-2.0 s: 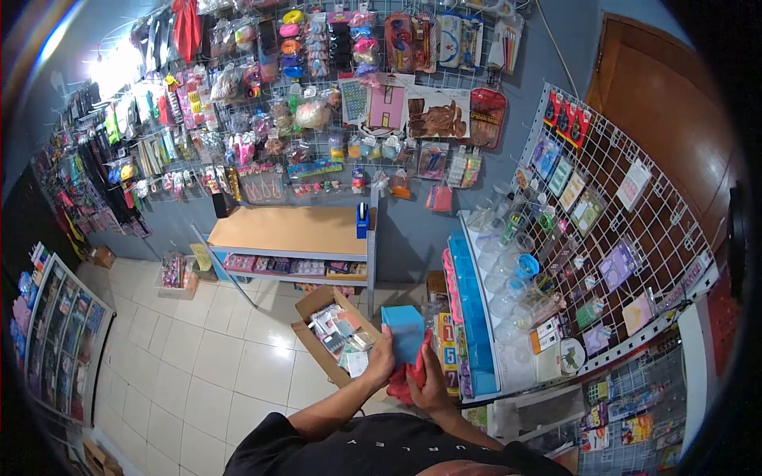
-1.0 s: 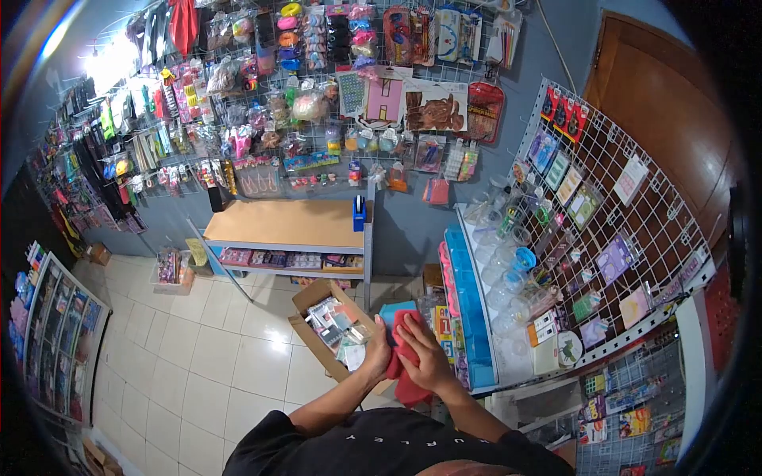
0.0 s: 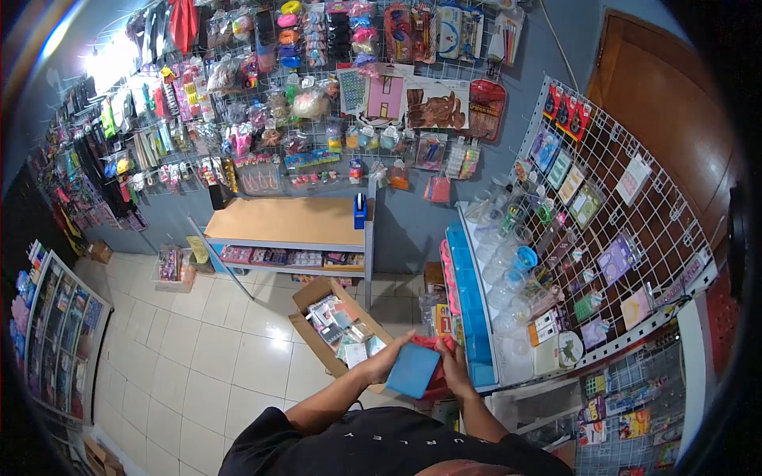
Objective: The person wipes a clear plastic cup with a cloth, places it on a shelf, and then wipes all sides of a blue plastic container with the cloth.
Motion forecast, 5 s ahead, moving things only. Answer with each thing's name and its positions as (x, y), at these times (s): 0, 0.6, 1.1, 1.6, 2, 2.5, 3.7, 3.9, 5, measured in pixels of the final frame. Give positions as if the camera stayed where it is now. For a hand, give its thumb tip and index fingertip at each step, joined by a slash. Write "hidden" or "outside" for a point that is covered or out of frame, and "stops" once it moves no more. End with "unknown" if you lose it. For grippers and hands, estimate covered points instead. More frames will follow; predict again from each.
red cloth: (438, 363) (438, 355) (409, 353) (415, 362) (436, 358) (421, 378) (419, 363) (437, 379) (479, 436)
blue plastic container: (413, 370) (409, 368) (404, 323) (402, 329) (411, 350) (408, 347) (421, 323) (452, 338) (485, 370)
left hand: (412, 335)/(424, 352) (396, 325)/(418, 348) (396, 328)/(413, 334) (390, 321)/(403, 328) (405, 339)/(417, 345) (393, 335)/(410, 344) (401, 313)/(412, 326) (437, 336)/(442, 350) (463, 383)/(462, 383)
right hand: (439, 343)/(438, 341) (435, 347)/(431, 338) (394, 394)/(401, 382) (417, 364)/(428, 328) (439, 334)/(444, 315) (437, 338)/(431, 331) (442, 347)/(434, 336) (456, 358)/(445, 348) (507, 427)/(497, 420)

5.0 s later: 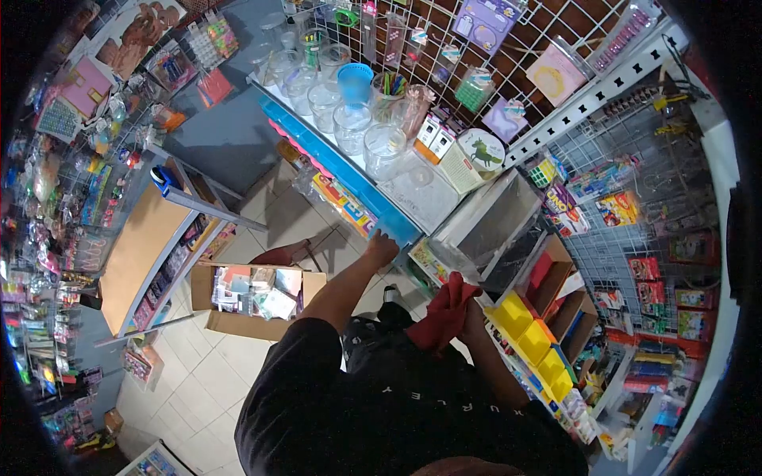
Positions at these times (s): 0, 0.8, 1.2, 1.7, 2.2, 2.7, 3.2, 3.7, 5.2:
red cloth: (443, 315) (450, 307) (449, 305) (453, 305) (408, 282) (348, 237) (273, 325) (283, 341) (276, 228)
blue plastic container: (371, 203) (371, 203) (371, 203) (373, 202) (333, 235) (247, 319) (243, 302) (264, 334) (233, 318)
left hand: (389, 254)/(388, 254) (396, 235)/(389, 221) (396, 232)/(388, 221) (383, 205)/(369, 201) (341, 268)/(322, 253) (260, 329)/(254, 325) (270, 307)/(262, 285) (253, 315)/(280, 301) (203, 314)/(238, 291)
right hand: (467, 286)/(450, 285) (468, 279)/(452, 277) (470, 277)/(451, 276) (472, 280)/(456, 279) (427, 248)/(408, 250) (368, 190)/(338, 198) (276, 319)/(254, 281) (294, 342)/(269, 313) (265, 231)/(262, 205)

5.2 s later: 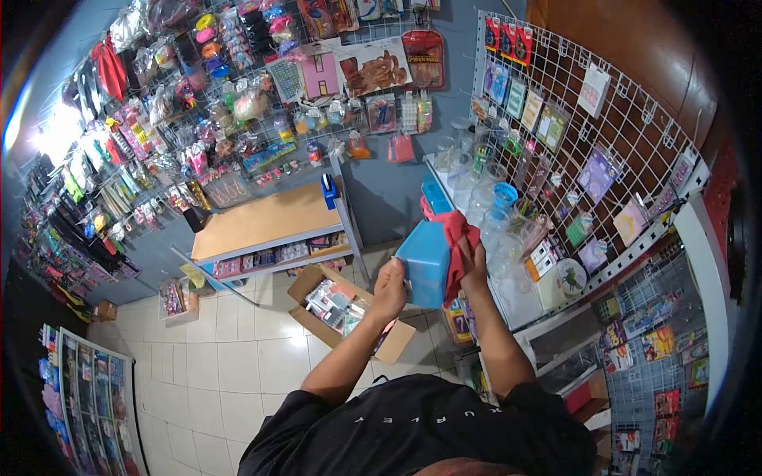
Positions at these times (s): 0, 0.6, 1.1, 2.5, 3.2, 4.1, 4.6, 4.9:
red cloth: (457, 244) (449, 283) (415, 314) (371, 334) (333, 311) (410, 317) (407, 309) (452, 306)
blue plastic container: (425, 264) (423, 305) hidden (409, 283) (334, 286) (386, 303) (395, 275) (417, 295)
left hand: (394, 259)/(417, 263) (405, 285)/(409, 309) (408, 286)/(422, 287) (358, 301)/(379, 321) (303, 287)/(333, 281) (358, 301)/(381, 309) (369, 278)/(396, 280) (392, 296)/(411, 306)
right hand: (457, 239)/(452, 230) (449, 274)/(443, 263) (413, 313)/(421, 295) (372, 342)/(369, 321) (335, 334)/(330, 314) (408, 300)/(410, 283) (413, 299)/(420, 270) (459, 262)/(428, 263)

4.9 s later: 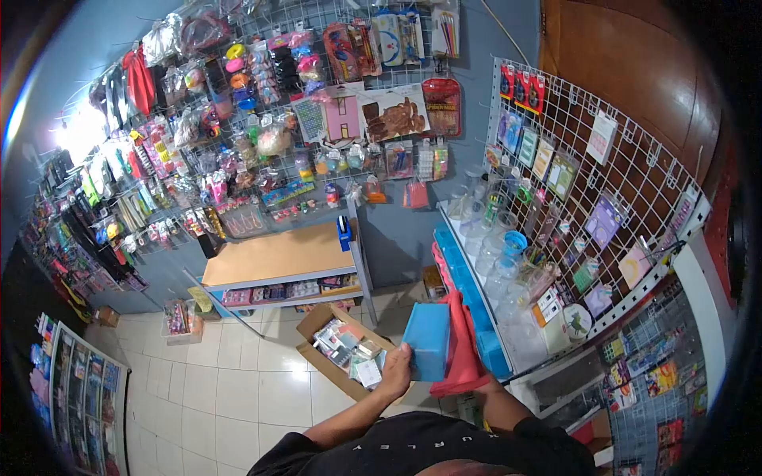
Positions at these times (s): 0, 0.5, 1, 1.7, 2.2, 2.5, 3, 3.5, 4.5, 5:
red cloth: (461, 351) (469, 351) (451, 386) (429, 356) (426, 353) (422, 357) (421, 361) (413, 350) (434, 344) (436, 355)
blue plastic container: (427, 340) (430, 335) (433, 337) (409, 342) (410, 361) (410, 368) (412, 366) (405, 366) (415, 337) (419, 351)
left hand: (405, 341)/(422, 350) (403, 352)/(415, 365) (426, 365)/(422, 371) (386, 329)/(402, 331) (398, 339)/(402, 362) (394, 345)/(406, 363) (397, 343)/(404, 364) (390, 334)/(399, 357) (390, 325)/(405, 338) (401, 331)/(413, 350)
right hand: (469, 310)/(440, 310) (469, 321)/(445, 318) (449, 344)/(440, 334) (421, 367)/(427, 339) (423, 352)/(422, 329) (426, 366)/(422, 340) (422, 359)/(419, 338) (412, 365)/(411, 334) (435, 327)/(452, 301) (442, 331)/(446, 306)

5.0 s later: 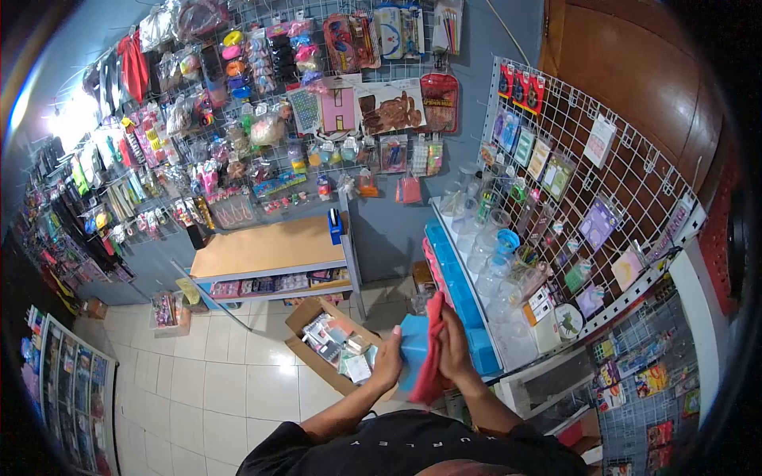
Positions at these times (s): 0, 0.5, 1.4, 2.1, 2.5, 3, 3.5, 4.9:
red cloth: (431, 352) (411, 344) (409, 334) (417, 310) (410, 321) (410, 336) (411, 339) (425, 356)
blue plastic container: (413, 349) (398, 334) (394, 335) (387, 319) (388, 317) (394, 319) (393, 318) (408, 329)
left hand: (395, 328)/(407, 347) (388, 334)/(399, 333) (363, 317)/(398, 315) (400, 323)/(413, 317) (395, 320)/(408, 312) (393, 321)/(411, 315) (389, 321)/(406, 318) (397, 329)/(416, 332)
right hand: (438, 329)/(442, 303) (410, 353)/(412, 328) (401, 354)/(400, 334) (408, 333)/(411, 305) (411, 329)/(407, 301) (413, 341)/(408, 321) (414, 345)/(407, 326) (425, 348)/(431, 321)

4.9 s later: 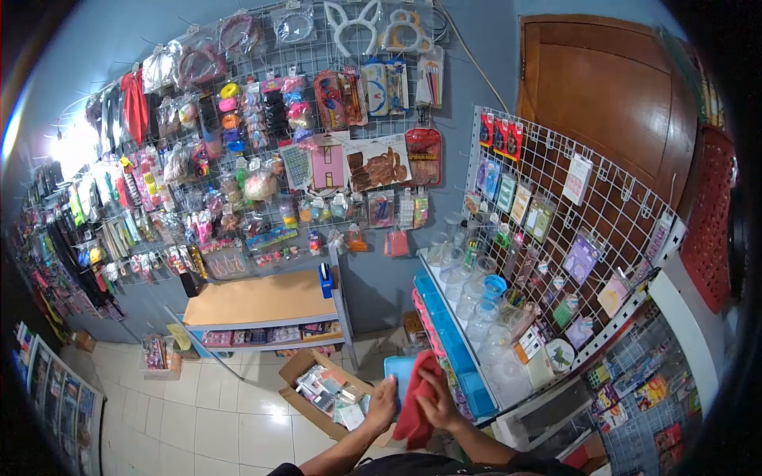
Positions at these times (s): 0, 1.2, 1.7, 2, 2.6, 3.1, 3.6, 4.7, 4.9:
red cloth: (418, 401) (416, 396) (408, 397) (418, 399) (418, 414) (460, 418) (427, 408) (471, 402) (467, 405)
blue plastic container: (400, 377) (401, 386) (400, 389) (399, 391) (398, 395) (435, 403) (411, 382) (450, 387) (443, 378)
left hand: (390, 377)/(408, 379) (383, 365)/(414, 373) (388, 374)/(411, 377) (399, 383)/(421, 379) (388, 381)/(405, 385) (436, 421)/(444, 409) (400, 380)/(424, 385) (441, 380)/(471, 377) (425, 375)/(452, 372)
right hand: (417, 394)/(422, 368) (413, 411)/(416, 394) (407, 409)/(406, 392) (415, 394)/(413, 380) (426, 396)/(431, 382) (442, 390)/(440, 378) (424, 422)/(424, 403) (471, 402)/(471, 378) (466, 423)/(466, 396)

